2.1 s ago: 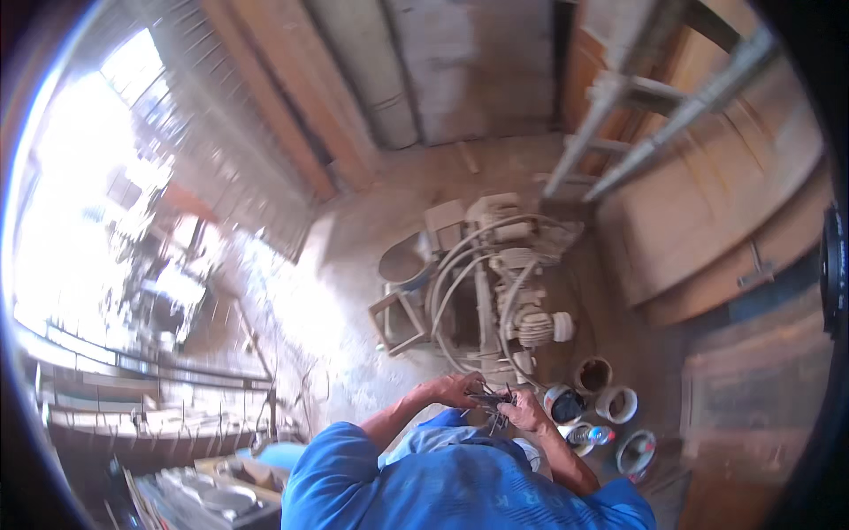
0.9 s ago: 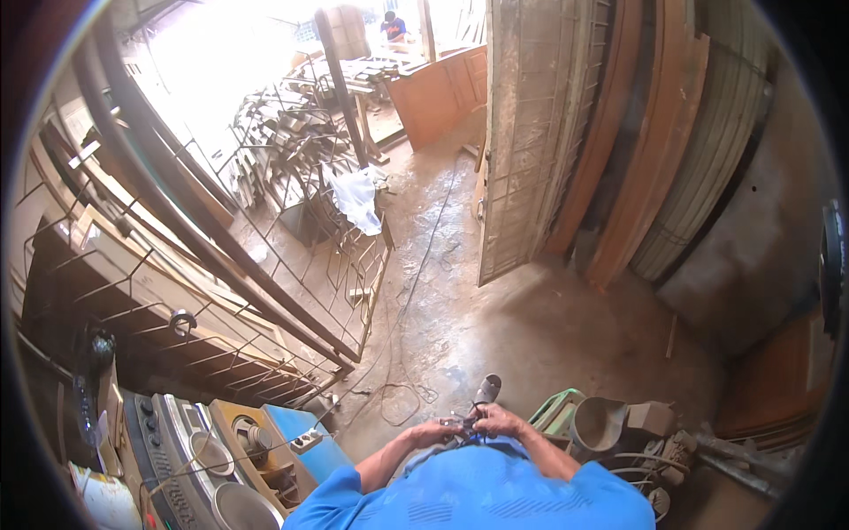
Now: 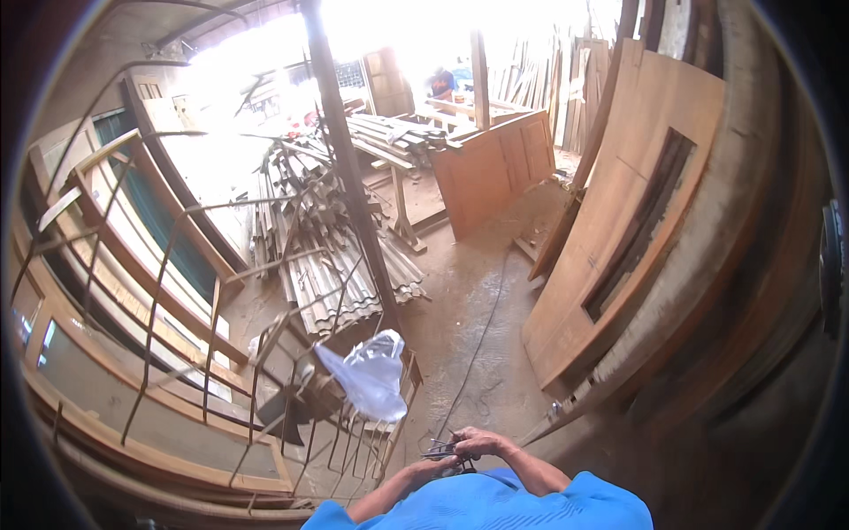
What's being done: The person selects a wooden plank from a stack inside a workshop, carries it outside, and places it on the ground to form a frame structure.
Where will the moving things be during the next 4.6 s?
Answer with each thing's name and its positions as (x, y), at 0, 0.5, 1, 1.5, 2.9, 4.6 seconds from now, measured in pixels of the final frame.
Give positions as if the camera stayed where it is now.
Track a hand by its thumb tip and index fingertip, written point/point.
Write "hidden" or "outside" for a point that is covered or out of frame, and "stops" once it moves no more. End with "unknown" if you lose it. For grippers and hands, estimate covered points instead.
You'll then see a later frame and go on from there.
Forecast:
bundle of long metal nails: (450, 453) (444, 347) (467, 271) (485, 222) (500, 167) (559, 139)
left hand: (457, 458)/(466, 456) (456, 355)/(458, 356) (475, 277)/(479, 279) (483, 228)/(489, 231) (500, 172)/(503, 177) (557, 139)/(558, 146)
right hand: (458, 450)/(454, 450) (453, 341)/(449, 345) (473, 267)/(470, 270) (488, 218)/(487, 219) (502, 163)/(501, 164) (560, 137)/(559, 138)

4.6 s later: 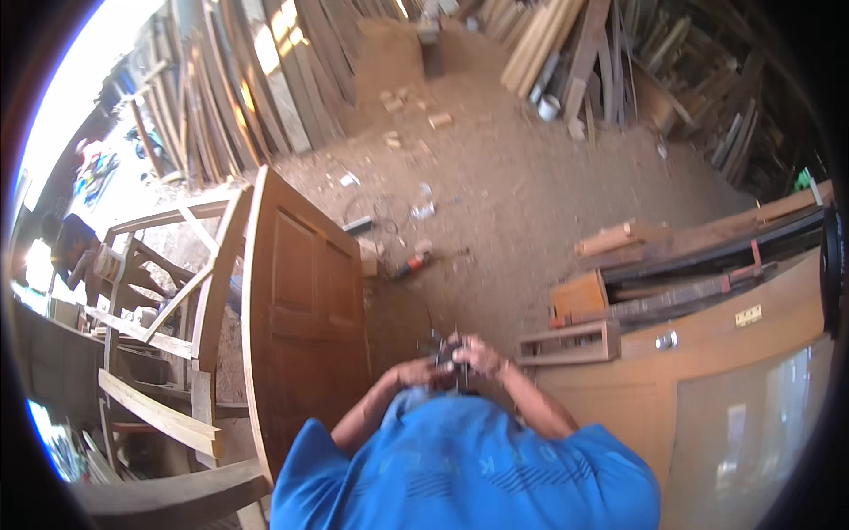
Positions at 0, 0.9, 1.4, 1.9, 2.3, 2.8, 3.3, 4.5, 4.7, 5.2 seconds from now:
bundle of long metal nails: (450, 354) (504, 192) (545, 152) (538, 122) (533, 98) (516, 71) (505, 51) (479, 25) (479, 22) (471, 9)
left hand: (451, 369)/(456, 374) (496, 189)/(505, 194) (536, 152)/(546, 163) (530, 123)/(540, 136) (527, 101)/(537, 110) (511, 73)/(521, 82) (503, 51)/(504, 61) (482, 26)/(485, 34) (480, 21)/(481, 28) (470, 7)/(472, 14)
right hand: (456, 357)/(446, 352) (513, 189)/(503, 185) (554, 148)/(555, 149) (545, 118)/(547, 122) (539, 92)/(540, 96) (521, 68)/(522, 70) (510, 48)/(510, 51) (484, 24)/(484, 25) (481, 21)/(481, 22) (472, 10)/(473, 11)

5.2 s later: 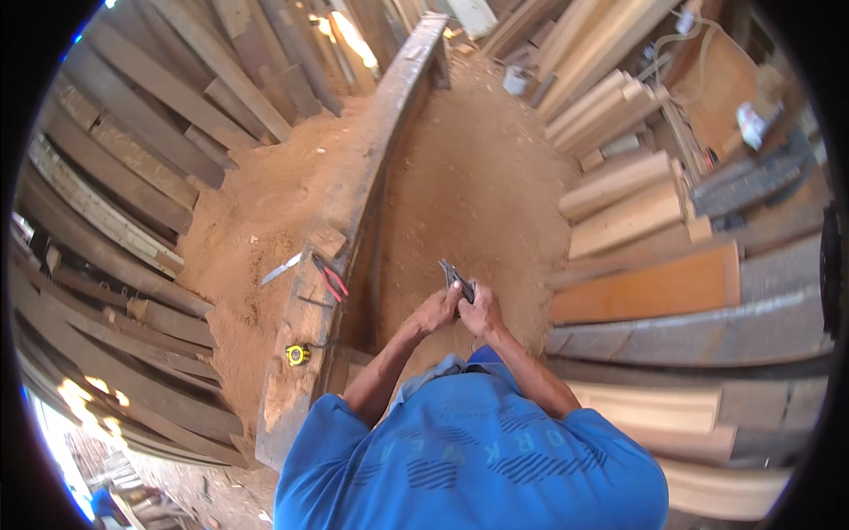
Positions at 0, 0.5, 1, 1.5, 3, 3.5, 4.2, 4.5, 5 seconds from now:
bundle of long metal nails: (459, 282) (457, 193) (400, 174) (379, 192) (368, 529) outside outside outside outside
left hand: (456, 284)/(459, 309) (445, 221)/(455, 241) (380, 222)/(396, 243) (371, 233)/(392, 248) outside outside outside outside outside
right hand: (462, 297)/(465, 296) (446, 195)/(451, 200) (393, 154)/(397, 165) (365, 175)/(371, 185) outside/(379, 529) outside outside outside outside

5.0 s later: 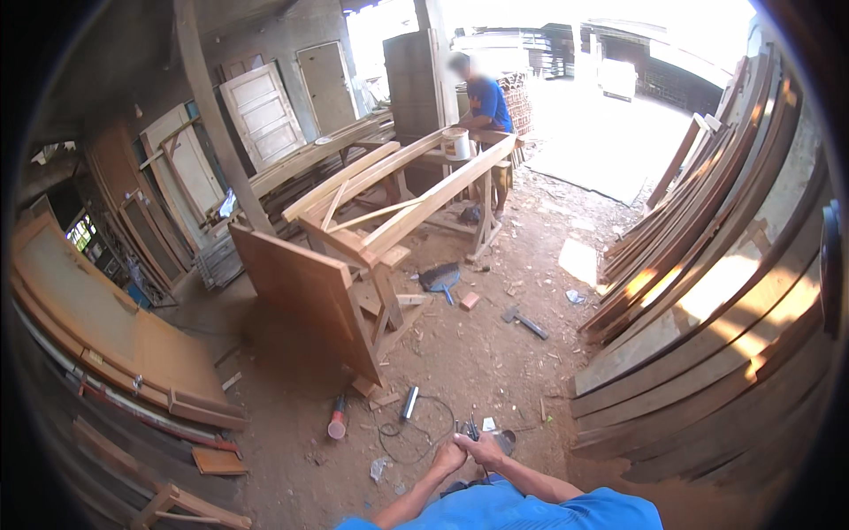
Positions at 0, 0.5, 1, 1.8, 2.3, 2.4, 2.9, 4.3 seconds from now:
bundle of long metal nails: (468, 432) (500, 336) (519, 289) (511, 245) (514, 224) (519, 217) (507, 198) (525, 203)
left hand: (466, 439)/(464, 442) (501, 348)/(490, 345) (513, 297)/(517, 293) (506, 258)/(506, 266) (504, 242)/(501, 246) (500, 236)/(498, 241) (502, 207)/(502, 213) (478, 125)/(470, 123)
right hand: (456, 433)/(463, 443) (494, 336)/(493, 345) (522, 282)/(520, 286) (506, 238)/(508, 239) (512, 216)/(513, 217) (516, 211)/(517, 212) (499, 199)/(501, 202) (523, 207)/(530, 208)

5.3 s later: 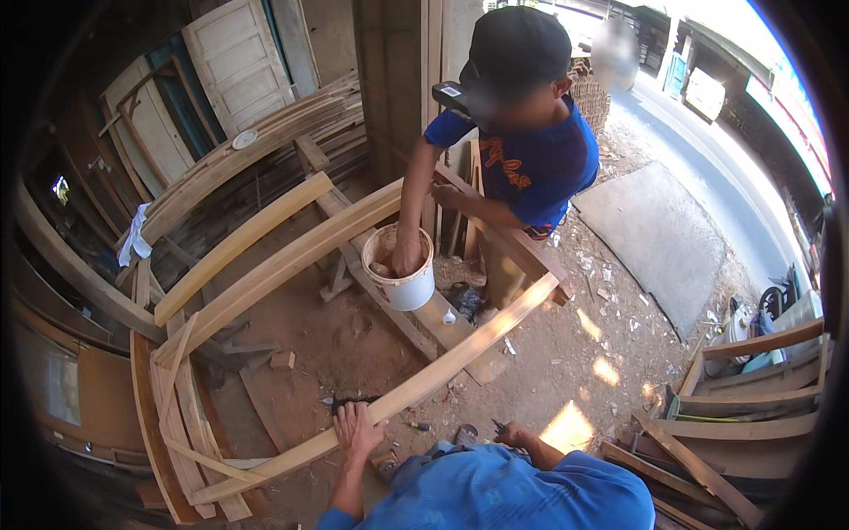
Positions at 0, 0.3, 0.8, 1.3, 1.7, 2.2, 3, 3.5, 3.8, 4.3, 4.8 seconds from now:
bundle of long metal nails: (501, 428) (510, 430) (495, 426) (473, 429) (460, 451) (500, 450) (482, 429) (490, 431) (484, 427) (481, 429) (478, 419)
left hand: (382, 424)/(364, 410) (383, 424)/(363, 405) (383, 424)/(363, 404) (348, 440)/(326, 417) (340, 449)/(315, 429) (337, 456)/(308, 438) stops
right hand: (492, 442)/(500, 440) (504, 443)/(502, 441) (489, 438)/(489, 437) (469, 442)/(473, 438) (451, 464)/(462, 458) (494, 463)/(503, 459) (477, 440)/(486, 439) (484, 441)/(493, 441) (481, 439)/(490, 438) (477, 437)/(487, 441) (467, 426)/(475, 435)

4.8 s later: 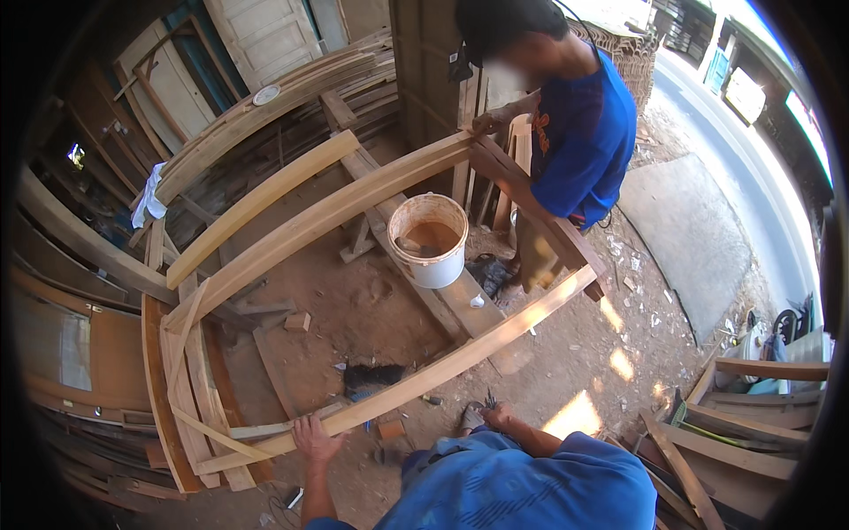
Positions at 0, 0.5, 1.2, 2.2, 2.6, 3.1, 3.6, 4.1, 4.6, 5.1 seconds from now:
bundle of long metal nails: (491, 404) (453, 403) (311, 489) outside outside outside outside outside outside hidden
left hand: (347, 435)/(318, 415) (350, 429)/(320, 407) outside outside outside outside outside outside unknown
right hand: (479, 411)/(486, 420) (449, 415)/(460, 415) (319, 497)/(322, 487) outside outside outside outside outside outside unknown

